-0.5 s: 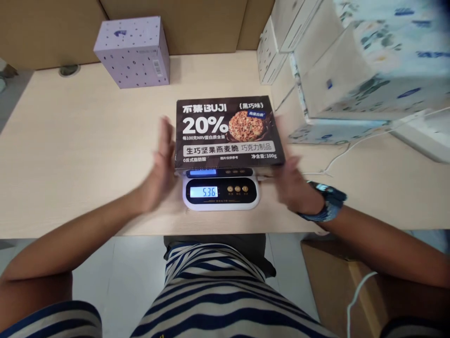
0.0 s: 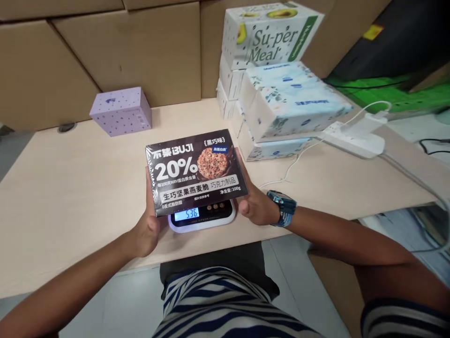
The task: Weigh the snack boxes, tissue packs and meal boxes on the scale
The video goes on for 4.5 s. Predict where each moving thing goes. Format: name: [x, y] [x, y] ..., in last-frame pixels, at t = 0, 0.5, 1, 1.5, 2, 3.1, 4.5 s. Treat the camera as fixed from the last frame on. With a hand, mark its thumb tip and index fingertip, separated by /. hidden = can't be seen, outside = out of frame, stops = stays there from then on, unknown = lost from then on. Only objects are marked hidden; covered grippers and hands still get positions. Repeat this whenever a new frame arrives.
right hand: [237, 215]/[233, 146] [234, 226]/[238, 149] [233, 229]/[236, 154] [233, 230]/[229, 153] [231, 230]/[235, 152] [228, 234]/[228, 151] [220, 225]/[235, 148]

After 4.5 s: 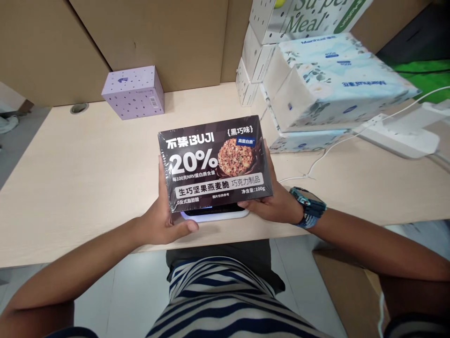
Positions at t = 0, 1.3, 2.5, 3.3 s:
dark brown BUJI snack box: [214, 163] [214, 162] [209, 153] [340, 178]
left hand: [199, 232]/[164, 154] [189, 202]/[151, 159] [185, 182]/[170, 141] [292, 231]/[306, 177]
right hand: [233, 216]/[259, 134] [231, 204]/[265, 136] [228, 182]/[242, 126] [338, 199]/[357, 163]

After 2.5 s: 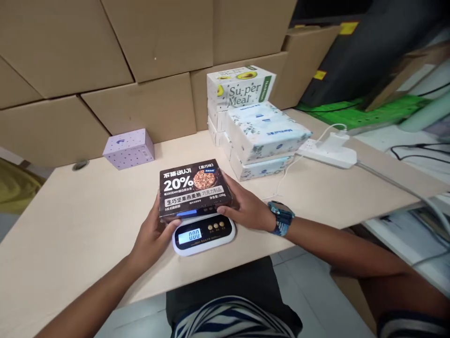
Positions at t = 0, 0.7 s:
dark brown BUJI snack box: [194, 191] [297, 195]
left hand: [177, 218]/[162, 185] [268, 248]/[269, 199]
right hand: [213, 212]/[216, 166] [308, 213]/[310, 180]

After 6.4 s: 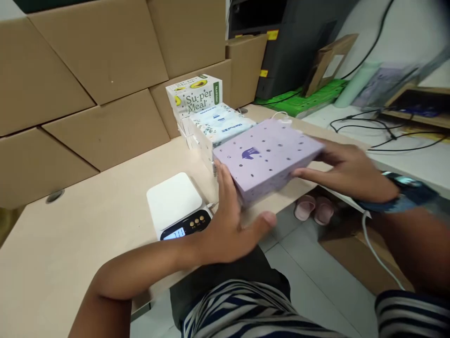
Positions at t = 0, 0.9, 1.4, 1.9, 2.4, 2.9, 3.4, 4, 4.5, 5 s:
purple dotted box: [266, 160] hidden hidden [190, 187] [173, 192] [175, 190] [175, 190] [116, 191] [118, 188] [117, 175]
left hand: [273, 213]/[223, 158] [147, 219]/[132, 211] [163, 223]/[136, 191] [190, 277]/[139, 210] [130, 241]/[134, 204] [114, 219]/[132, 196] unknown

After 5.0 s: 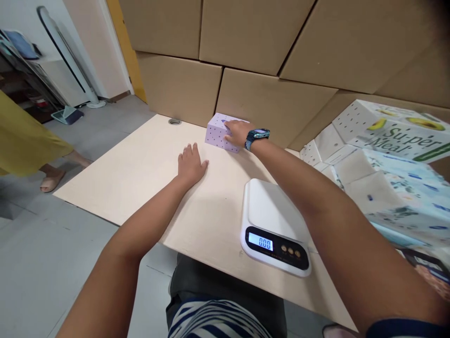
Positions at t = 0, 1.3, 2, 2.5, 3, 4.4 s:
dark brown BUJI snack box: [425, 269] [395, 275] [291, 200] [291, 200] [291, 200] [234, 108]
purple dotted box: [225, 132] [235, 132] stops
right hand: [224, 138]/[223, 128] outside [368, 212]/[331, 186] [379, 222]/[341, 192] [377, 220]/[343, 192] [240, 126]/[261, 102]

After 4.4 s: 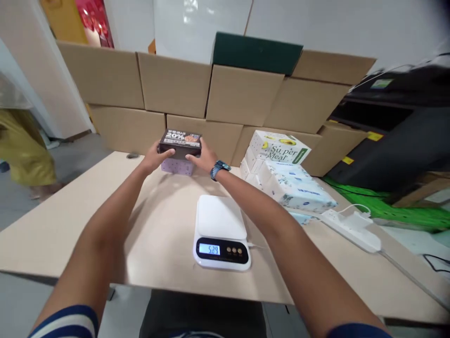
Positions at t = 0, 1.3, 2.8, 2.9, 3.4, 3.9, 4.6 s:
blue floral tissue pack: [304, 195] [315, 192] [238, 204] [238, 204] [190, 181] [174, 176] [186, 171]
left hand: [181, 148]/[173, 141] [312, 214]/[278, 172] [192, 198]/[200, 188] [189, 198]/[198, 188] [187, 191]/[176, 176] [160, 187]/[153, 175] [191, 178]/[174, 156]
right hand: [188, 157]/[201, 138] [347, 204]/[338, 187] [286, 225]/[275, 208] [287, 228]/[278, 209] [205, 195]/[199, 180] [184, 184]/[184, 176] [315, 190]/[324, 176]

